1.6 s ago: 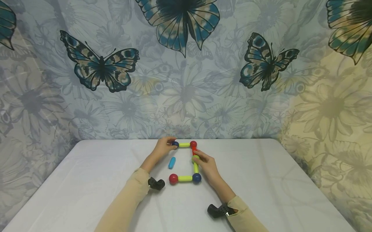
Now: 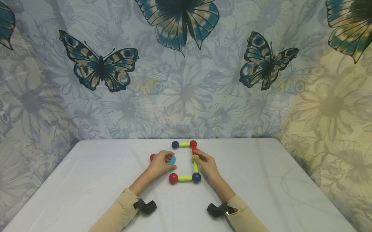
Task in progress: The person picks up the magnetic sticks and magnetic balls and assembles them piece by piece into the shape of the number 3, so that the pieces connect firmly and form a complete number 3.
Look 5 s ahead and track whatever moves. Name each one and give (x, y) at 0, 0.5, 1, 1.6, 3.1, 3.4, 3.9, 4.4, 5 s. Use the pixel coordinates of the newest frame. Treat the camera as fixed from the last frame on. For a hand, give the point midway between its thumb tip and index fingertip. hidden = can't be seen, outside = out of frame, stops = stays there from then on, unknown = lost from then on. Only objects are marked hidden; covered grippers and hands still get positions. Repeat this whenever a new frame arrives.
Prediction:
light blue magnetic stick: (172, 162) (173, 161) (174, 160) (178, 159) (185, 158) stops
left hand: (180, 162) (179, 162) (180, 161) (185, 160) (192, 159) (192, 160) (190, 158) (181, 155) (166, 152)

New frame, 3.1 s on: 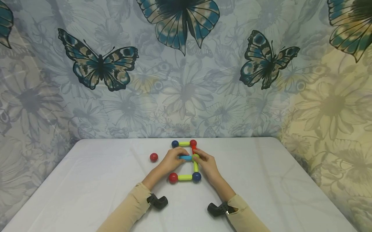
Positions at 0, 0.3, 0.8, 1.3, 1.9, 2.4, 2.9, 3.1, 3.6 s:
left hand: (192, 159) (192, 159) (190, 158) (181, 154) (166, 152) (160, 155) (161, 156) (163, 156) unknown

